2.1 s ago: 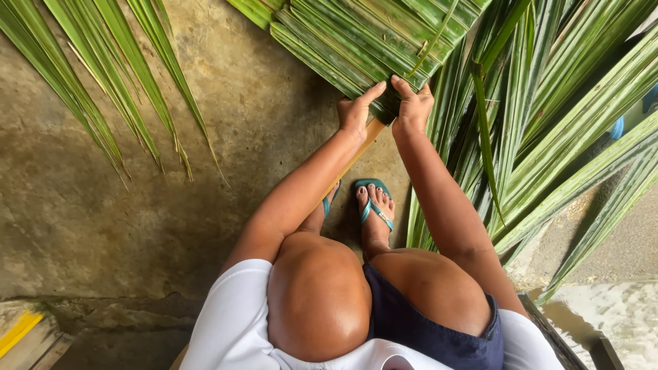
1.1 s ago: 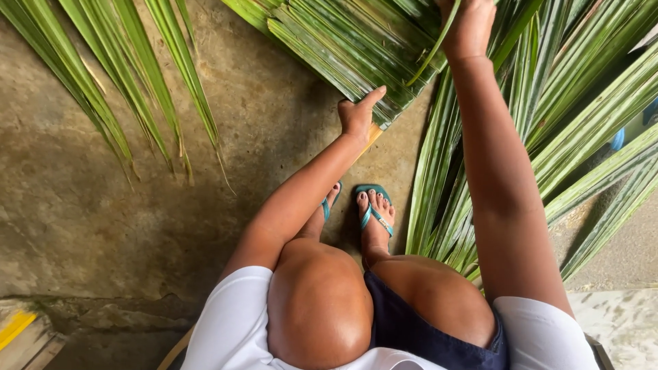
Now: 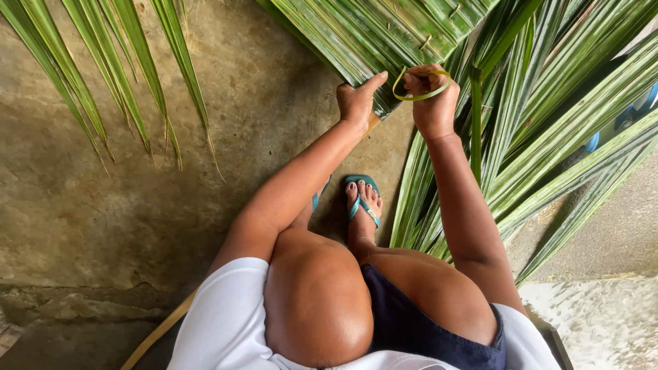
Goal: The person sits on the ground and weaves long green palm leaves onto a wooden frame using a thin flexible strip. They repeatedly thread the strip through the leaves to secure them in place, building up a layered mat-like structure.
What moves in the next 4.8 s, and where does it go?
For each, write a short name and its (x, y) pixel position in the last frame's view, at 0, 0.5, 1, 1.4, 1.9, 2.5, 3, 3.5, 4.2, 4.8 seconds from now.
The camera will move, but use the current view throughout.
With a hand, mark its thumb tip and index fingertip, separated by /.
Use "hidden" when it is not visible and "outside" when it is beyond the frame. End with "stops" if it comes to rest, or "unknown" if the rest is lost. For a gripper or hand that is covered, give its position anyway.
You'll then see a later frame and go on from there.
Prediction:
thin flexible green strip: (424, 97) (420, 97) (408, 101) (400, 99) (388, 91) (383, 76) (396, 64) (395, 70) stops
left hand: (386, 74)/(355, 96) (390, 70)/(365, 94) (391, 71)/(365, 93) (390, 73)/(379, 87) (391, 71)/(365, 90) (410, 65)/(382, 70) (404, 59)/(396, 69) (402, 67)/(387, 67) (396, 79)/(377, 67) (402, 76)/(384, 64)
right hand: (406, 75)/(406, 76) (406, 71)/(410, 73) (409, 71)/(407, 73) (409, 74)/(403, 79) (417, 70)/(403, 74) (402, 73)/(404, 72) (398, 81)/(398, 88) (398, 79)/(409, 91) (390, 87)/(396, 100) (395, 91)/(395, 106)

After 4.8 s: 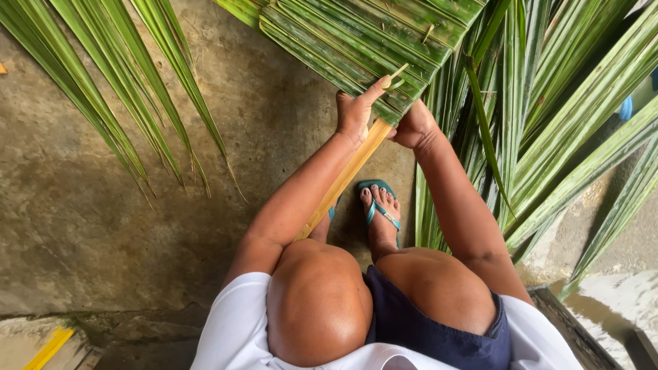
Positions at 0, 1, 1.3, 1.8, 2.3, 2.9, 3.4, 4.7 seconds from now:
woven palm leaf panel on a wooden stick: (374, 45) (361, 53) (365, 59) (368, 53) (357, 49) (369, 10) (365, 43) (365, 43)
thin flexible green strip: (395, 82) (377, 97) (380, 97) (366, 122) (389, 116) stops
long green palm leaf: hidden hidden hidden hidden hidden (607, 89) outside (340, 158)
left hand: (392, 84)/(374, 75) (377, 81)/(360, 100) (378, 92)/(375, 94) (385, 72)/(364, 96) (380, 89)/(374, 92) (367, 96)/(360, 99) (327, 78)/(322, 58) (287, 120)/(297, 110)
right hand: (391, 99)/(392, 113) (352, 131)/(351, 130) (350, 112)/(347, 114) (304, 185)/(309, 196) (445, 122)/(432, 84) (541, 116)/(578, 118) outside (611, 124)/(604, 130)

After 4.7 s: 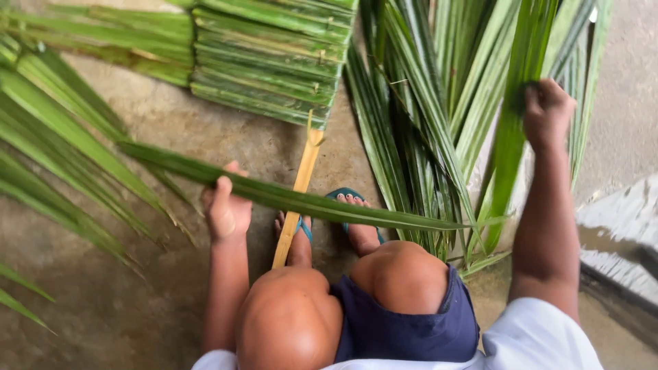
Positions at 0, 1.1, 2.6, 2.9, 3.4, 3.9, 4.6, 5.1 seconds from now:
woven palm leaf panel on a wooden stick: (272, 60) (272, 60) (272, 60) (272, 60) (272, 60) (288, 102) (288, 101) (297, 106)
long green palm leaf: (288, 198) (264, 170) (267, 169) (272, 165) (275, 163) (282, 164) (283, 166) (297, 167)
long green palm leaf: (522, 92) (264, 156) (270, 158) (275, 154) (279, 152) (285, 153) (285, 153) (301, 154)
left hand: (224, 180)/(233, 166) (258, 170)/(258, 168) (246, 155)/(224, 179) (250, 150)/(230, 172) (250, 149)/(233, 169) (291, 156)/(286, 157) (297, 155)/(286, 150) (302, 156)/(291, 154)
right hand: (532, 89)/(528, 95) (277, 167)/(280, 166) (302, 183)/(322, 181) (304, 176)/(322, 158) (304, 173)/(318, 149) (304, 172)/(316, 167) (307, 172)/(320, 167) (326, 173)/(324, 155)

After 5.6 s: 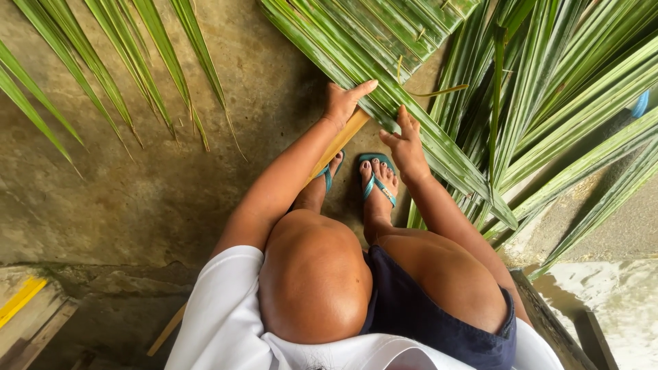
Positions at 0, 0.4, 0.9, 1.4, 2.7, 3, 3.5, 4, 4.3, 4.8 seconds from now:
woven palm leaf panel on a wooden stick: (396, 31) (399, 31) (397, 31) (399, 29) (388, 24) (386, 23) (383, 24) (382, 29) (383, 27) (376, 31)
long green palm leaf: (378, 101) (378, 100) (359, 79) (357, 77) (334, 40) (334, 43) (337, 44) (337, 48) (338, 42) (335, 42)
long green palm leaf: (389, 92) (388, 91) (367, 69) (365, 66) (344, 30) (345, 33) stops
left hand: (380, 86)/(363, 79) (374, 85)/(359, 80) (390, 76)/(368, 89) (376, 83)/(356, 101) (390, 70)/(368, 76) (399, 65)/(374, 72) (400, 59)/(371, 73) (399, 61)/(368, 76) (396, 60)/(371, 74) (391, 61)/(384, 65)
right hand: (381, 135)/(403, 109) (378, 120)/(403, 102) (385, 94)/(397, 91) (383, 84)/(385, 84) (400, 76)/(405, 74) (409, 76)/(408, 77) (416, 77)/(413, 76) (396, 111)/(391, 109) (383, 113)/(375, 112) (383, 116)/(378, 116)

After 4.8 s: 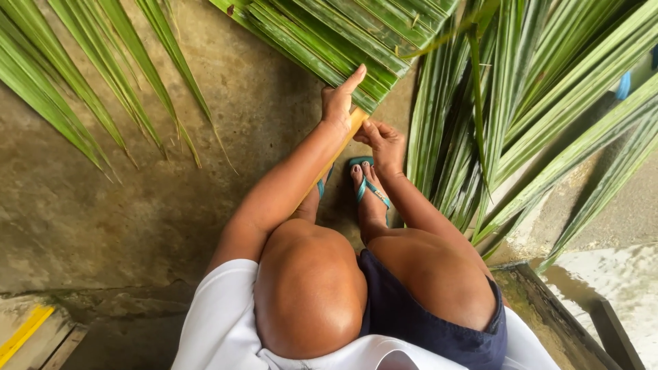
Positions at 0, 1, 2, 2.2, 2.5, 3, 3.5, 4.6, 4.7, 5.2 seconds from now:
woven palm leaf panel on a wooden stick: (350, 41) (351, 40) (356, 30) (350, 33) (347, 31) (348, 32) (352, 34) (364, 32) (361, 34) (367, 13)
long green palm leaf: (314, 54) (315, 50) (324, 37) (323, 37) (319, 34) (317, 39) (310, 57) (315, 56) (312, 56) (311, 41)
long green palm leaf: (326, 45) (327, 41) (337, 27) (335, 27) (331, 24) (329, 30) (325, 47) (326, 45) (323, 45) (322, 30)
left hand: (368, 68)/(363, 73) (369, 63)/(362, 80) (381, 46)/(354, 74) (381, 48)/(354, 74) (378, 45)/(352, 64) (374, 54)/(343, 72) (373, 81)/(355, 90) (374, 73)/(352, 84) (375, 72)/(351, 84) (388, 59)/(356, 72)
right hand: (367, 122)/(362, 122) (370, 116)/(369, 117) (384, 99)/(380, 105) (385, 96)/(385, 101) (379, 94)/(379, 100) (375, 107)/(373, 110) (374, 118)/(373, 119) (380, 71)/(386, 65) (377, 68)/(385, 64) (379, 56)/(386, 61)

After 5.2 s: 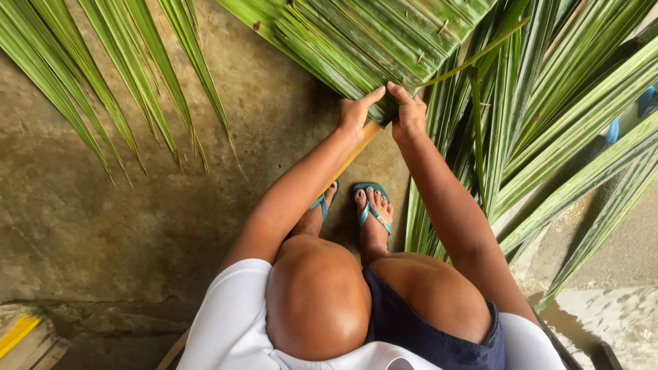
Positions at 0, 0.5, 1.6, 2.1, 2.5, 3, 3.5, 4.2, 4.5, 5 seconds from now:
woven palm leaf panel on a wooden stick: (378, 46) (391, 45) (389, 47) (382, 48) (373, 61) (378, 60) (382, 64) (383, 44) stops
thin flexible green strip: (471, 60) (471, 60) (471, 60) (466, 74) (429, 85) (413, 107) (392, 112) (392, 107) (385, 109) (385, 108)
long green palm leaf: (327, 68) (329, 75) (333, 74) (327, 75) (325, 81) (325, 79) (331, 81) (327, 67) stops
long green palm leaf: (337, 59) (339, 65) (344, 65) (338, 66) (334, 72) (334, 71) (339, 74) (337, 58) stops
left hand: (395, 86)/(365, 97) (378, 91)/(377, 98) (393, 103)/(368, 101) (390, 97)/(362, 116) (386, 94)/(365, 114) (387, 95)/(378, 103) (386, 92)/(362, 110) (383, 95)/(366, 94) (384, 94)/(371, 98) (388, 90)/(371, 97)
right hand: (387, 84)/(393, 89) (392, 87)/(401, 92) (438, 78)/(414, 89) (513, 57)/(498, 58) (439, 73)/(428, 70) (418, 86)/(420, 91) (408, 92)/(401, 92) (408, 91)/(400, 93) (403, 94)/(397, 97) (397, 87)/(395, 91)

